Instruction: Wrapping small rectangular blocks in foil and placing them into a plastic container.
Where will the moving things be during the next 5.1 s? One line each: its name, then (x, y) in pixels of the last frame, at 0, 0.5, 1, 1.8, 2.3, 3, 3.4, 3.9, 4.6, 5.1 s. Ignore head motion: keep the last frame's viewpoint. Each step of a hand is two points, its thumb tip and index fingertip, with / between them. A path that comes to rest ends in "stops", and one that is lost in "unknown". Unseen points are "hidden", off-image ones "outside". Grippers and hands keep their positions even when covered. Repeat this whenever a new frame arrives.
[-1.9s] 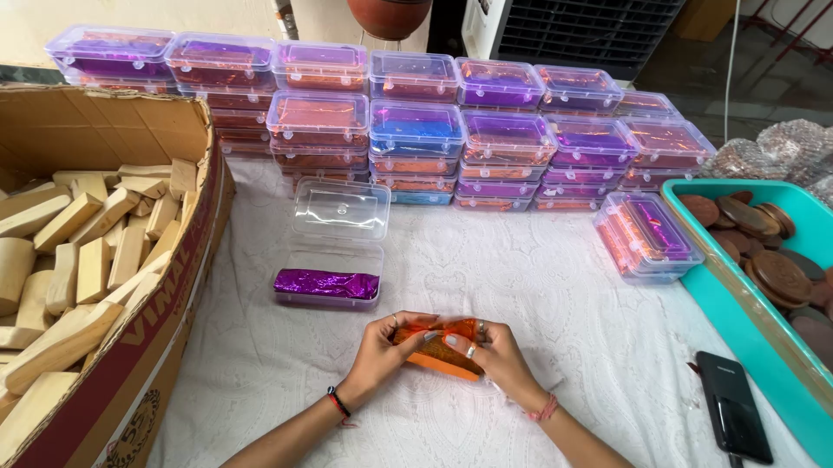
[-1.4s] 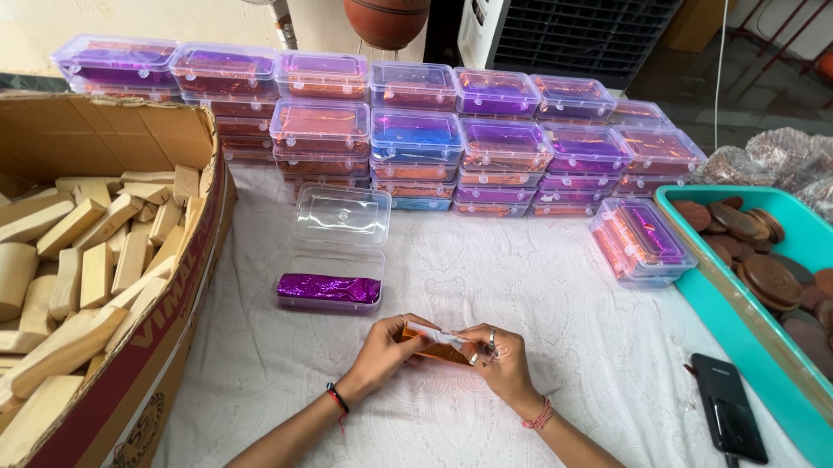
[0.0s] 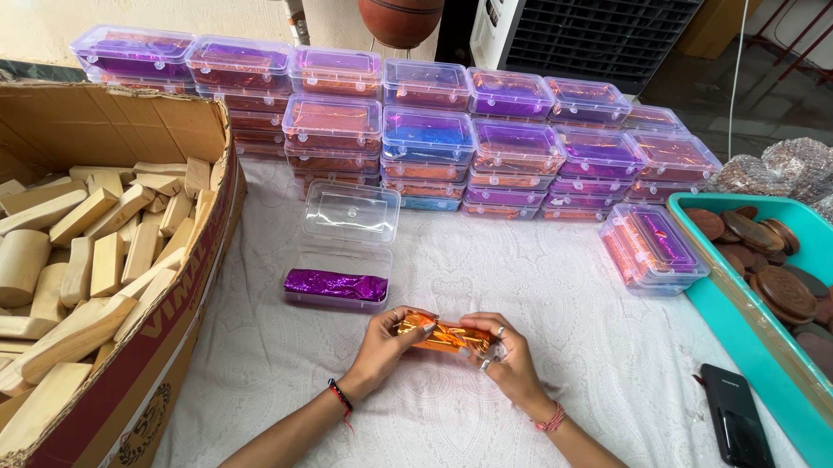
orange foil-wrapped block: (445, 335) (443, 326) (450, 350) (425, 319) (312, 261) (319, 265) (318, 264) (327, 267) stops
clear plastic container with hinged lid: (340, 266) (340, 266) (340, 266) (340, 266) (348, 266) (344, 270) (344, 269) (350, 269) (333, 283) (333, 284)
white wiping cloth: hidden (513, 377) (508, 382) hidden hidden (400, 306) (401, 314) (413, 300) hidden hidden
left hand: (426, 330)/(431, 321) (424, 325)/(425, 317) (435, 354)/(443, 325) (332, 257)/(335, 245) (272, 243)/(285, 234) (280, 246)/(293, 247) (284, 246)/(295, 247) (288, 249)/(295, 247) (292, 261)/(294, 239) (286, 254)/(295, 239)
right hand: (463, 351)/(461, 325) (498, 327)/(489, 325) (474, 354)/(467, 340) (459, 327)/(452, 306) (355, 266)/(349, 249) (367, 270)/(359, 263) (361, 270)/(356, 264) (401, 220)/(416, 216) (351, 322)/(370, 286) (350, 326)/(372, 286)

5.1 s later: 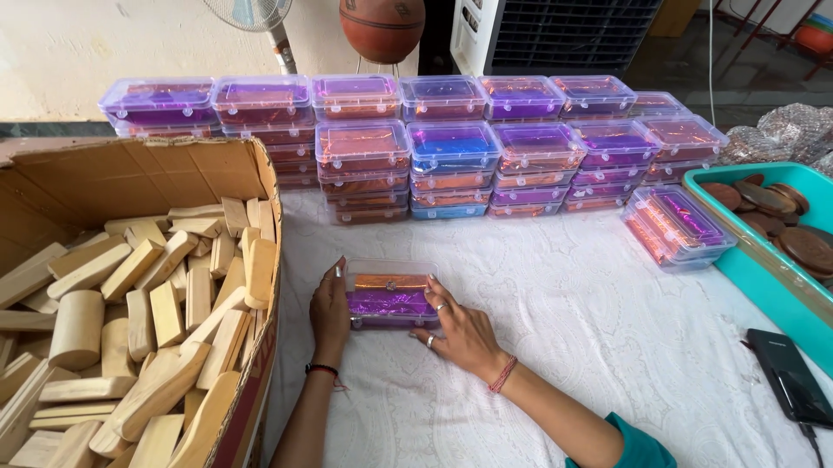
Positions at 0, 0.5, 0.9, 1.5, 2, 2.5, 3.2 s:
orange foil-wrapped block: (389, 282) (411, 278) (492, 273) (560, 178) (401, 128) (353, 114) (366, 114)
clear plastic container with hinged lid: (391, 298) (409, 295) (489, 288) (564, 190) (404, 141) (357, 128) (368, 128)
white wiping cloth: hidden hidden hidden hidden hidden (397, 220) (504, 321)
left hand: (338, 275)/(342, 259) (370, 282)/(351, 255) (424, 303)/(410, 281) (472, 334)/(454, 295) (482, 357)/(469, 313) (473, 340)/(472, 319) (435, 286)/(420, 254)
right hand: (413, 336)/(429, 294) (421, 335)/(425, 299) (490, 322)/(494, 293) (566, 225)/(571, 199) (411, 175)/(402, 146) (356, 157)/(346, 128) (508, 335)/(506, 314)

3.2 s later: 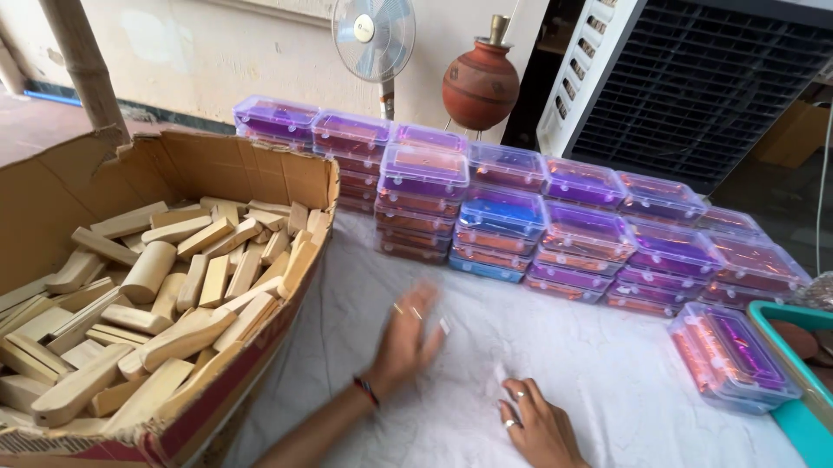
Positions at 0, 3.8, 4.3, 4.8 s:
pair of curved wooden handles: hidden (282, 161) (476, 357) (444, 358)
left hand: (441, 327)/(435, 293) (276, 185)/(263, 157) (489, 346)/(474, 337) (461, 331)/(457, 305)

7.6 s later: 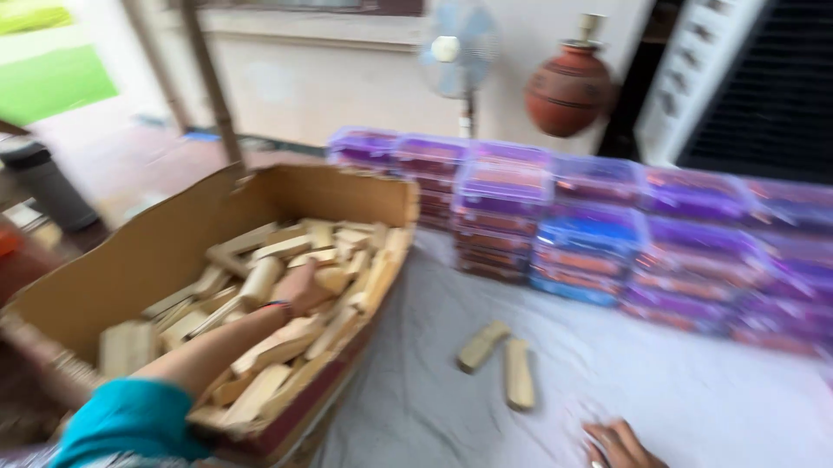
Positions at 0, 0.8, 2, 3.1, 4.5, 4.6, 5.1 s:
white wiping cloth: hidden (602, 421) (637, 433) (675, 461) outside (654, 458) (677, 431)
grooved wooden block: hidden (465, 213) (498, 339) (507, 355) stops
rectangular wooden block: hidden (473, 194) (517, 343) (545, 371) (545, 371) (545, 371) (569, 365)
left hand: (335, 293)/(322, 271) (463, 234)/(462, 238) (514, 357)/(499, 331) (635, 433)/(648, 419) (629, 423)/(629, 420) (620, 409)/(618, 403) (564, 377)/(574, 348)

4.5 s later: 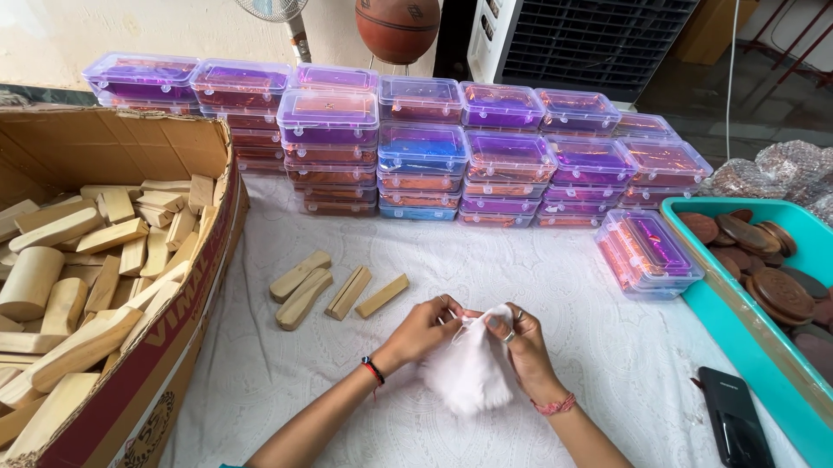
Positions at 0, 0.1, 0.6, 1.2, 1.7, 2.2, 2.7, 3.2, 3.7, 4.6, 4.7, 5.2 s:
white wiping cloth: (469, 364) (478, 340) (495, 312) (412, 297) (424, 298) (435, 291) (404, 308) (426, 283) (426, 299) (417, 308) (421, 306) (433, 293)
rectangular wooden block: (383, 295) (383, 295) (405, 283) (407, 304) (408, 322) (412, 322) (407, 324) (402, 327) (404, 313) (411, 291) (413, 297) (423, 327)
left hand: (457, 318)/(459, 315) (449, 309)/(449, 304) (403, 296)/(409, 267) (398, 288)/(423, 287) (407, 294)/(434, 295) (410, 287)/(436, 293) (404, 292)/(432, 293) (407, 289)/(437, 291) (406, 290)/(435, 293) (407, 299)/(433, 302) (409, 298)/(435, 302) (418, 303)/(436, 301)
right hand: (487, 325)/(485, 325) (491, 321)/(491, 313) (502, 314)/(511, 288) (416, 337)/(397, 311) (422, 338)/(414, 316) (427, 325)/(419, 314) (410, 335)/(402, 335) (410, 327)/(412, 320) (420, 325)/(415, 307) (413, 341)/(413, 323) (412, 340)/(414, 323) (439, 325)/(424, 311)

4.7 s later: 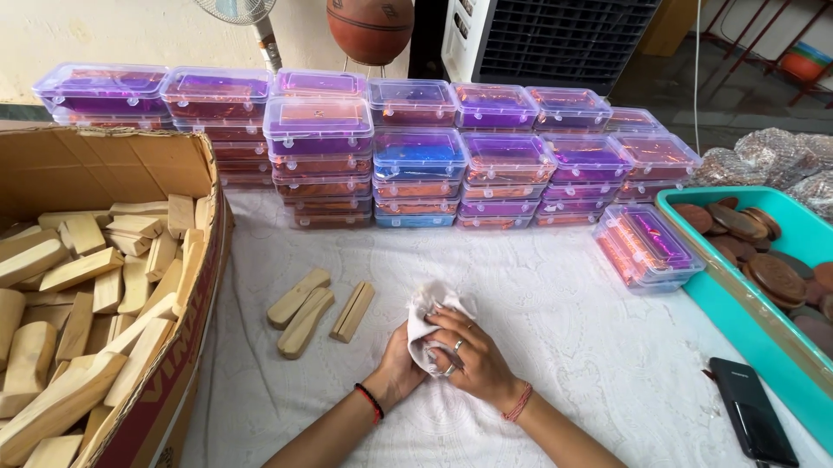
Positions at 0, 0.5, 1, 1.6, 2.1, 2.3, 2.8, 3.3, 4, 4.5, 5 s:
white wiping cloth: (433, 321) (442, 305) (424, 319) (445, 294) (450, 304) (417, 331) (448, 303) (430, 314) (442, 305) (423, 320) (409, 329)
rectangular wooden block: (420, 310) (434, 341) (431, 341) (427, 340) (428, 335) (434, 306) (425, 339) (419, 333) (432, 342) (434, 321) (436, 299)
left hand: (416, 312)/(442, 313) (426, 316)/(443, 312) (407, 300)/(452, 304) (416, 308)/(450, 312) (420, 313)/(440, 306) (413, 307)/(439, 306) (417, 311)/(441, 312) (413, 308)/(432, 295) (424, 315)/(440, 305) stops
right hand: (427, 357)/(427, 340) (451, 338)/(435, 325) (438, 352)/(415, 347) (452, 338)/(428, 322) (449, 343)/(430, 321) (448, 358)/(415, 340) (456, 346)/(432, 325) (434, 355)/(423, 328) (449, 341)/(431, 321) (440, 357)/(424, 331) (425, 357)/(409, 344)

